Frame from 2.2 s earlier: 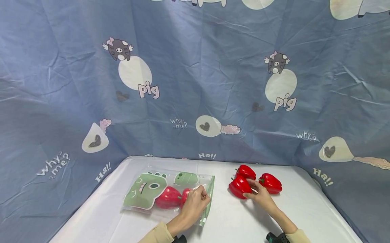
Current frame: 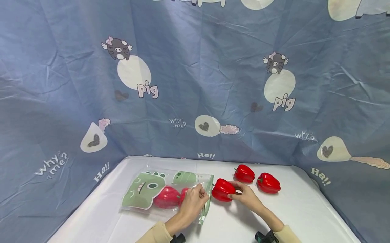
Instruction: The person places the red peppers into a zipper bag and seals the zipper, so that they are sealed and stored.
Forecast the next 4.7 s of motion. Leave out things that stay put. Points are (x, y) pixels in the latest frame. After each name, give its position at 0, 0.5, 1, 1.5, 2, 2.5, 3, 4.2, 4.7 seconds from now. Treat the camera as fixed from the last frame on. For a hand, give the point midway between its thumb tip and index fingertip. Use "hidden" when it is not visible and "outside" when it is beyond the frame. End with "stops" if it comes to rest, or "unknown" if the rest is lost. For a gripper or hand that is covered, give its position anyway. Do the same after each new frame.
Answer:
red bell pepper: (224, 190) (217, 192) (211, 190) (205, 187) (198, 185) stops
right hand: (225, 188) (216, 189) (211, 188) (208, 187) (204, 189) (205, 189) (215, 187) (242, 173) (242, 169)

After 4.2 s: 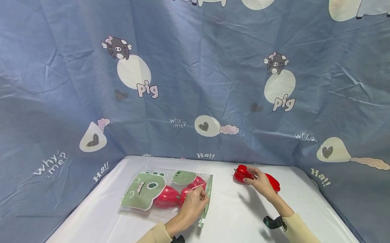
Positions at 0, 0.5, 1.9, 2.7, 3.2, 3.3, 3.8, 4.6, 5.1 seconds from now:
red bell pepper: (244, 174) (244, 174) (240, 176) (237, 177) (236, 179) (236, 179) (235, 181) (227, 186) (219, 190)
right hand: (241, 173) (242, 169) (240, 174) (237, 177) (237, 177) (237, 177) (236, 179) (228, 185) (219, 189)

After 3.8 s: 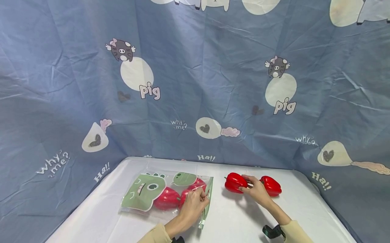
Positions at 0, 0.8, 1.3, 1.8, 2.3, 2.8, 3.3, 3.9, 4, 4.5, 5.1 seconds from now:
red bell pepper: (236, 183) (228, 188) (220, 192) (215, 194) (210, 192) (206, 191) (203, 189) (199, 188) (198, 187) (196, 187) (195, 187)
right hand: (237, 181) (228, 187) (220, 191) (215, 192) (210, 191) (207, 191) (205, 190) (203, 189) (202, 188) (201, 188) (209, 188)

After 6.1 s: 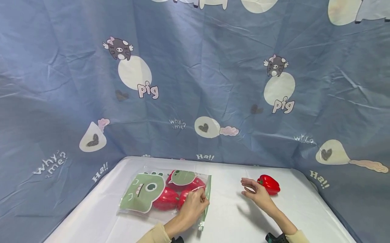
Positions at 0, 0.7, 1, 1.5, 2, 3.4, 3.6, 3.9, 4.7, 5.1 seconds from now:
red bell pepper: (269, 185) (269, 185) (269, 185) (269, 185) (267, 186) (258, 186) (250, 188) (240, 191) (219, 193) (217, 193)
right hand: (237, 186) (262, 181) (268, 180) (271, 182) (269, 185) (259, 187) (252, 189) (242, 191) (221, 193) (218, 192)

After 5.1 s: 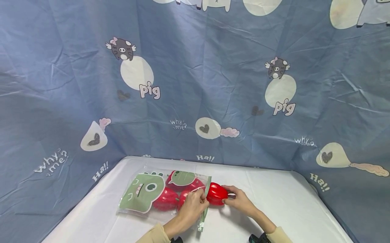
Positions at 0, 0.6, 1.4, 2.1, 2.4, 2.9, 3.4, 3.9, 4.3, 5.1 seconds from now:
red bell pepper: (217, 194) (211, 193) (201, 189) (195, 187) stops
left hand: (202, 202) (201, 201) (201, 202) (201, 202) (201, 202) (201, 202) (202, 204) (202, 216) (199, 230) (198, 230)
right hand: (218, 193) (212, 192) (205, 190) (200, 191) (200, 191) (207, 189) (209, 191) (208, 200) (204, 213) (200, 228)

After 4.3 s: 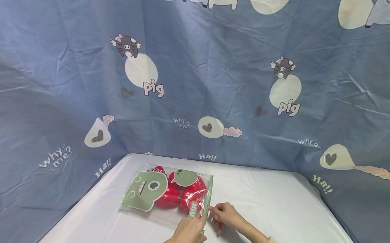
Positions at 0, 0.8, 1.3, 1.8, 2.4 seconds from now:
right hand: (206, 212) (202, 227) (202, 225) (201, 210) unknown

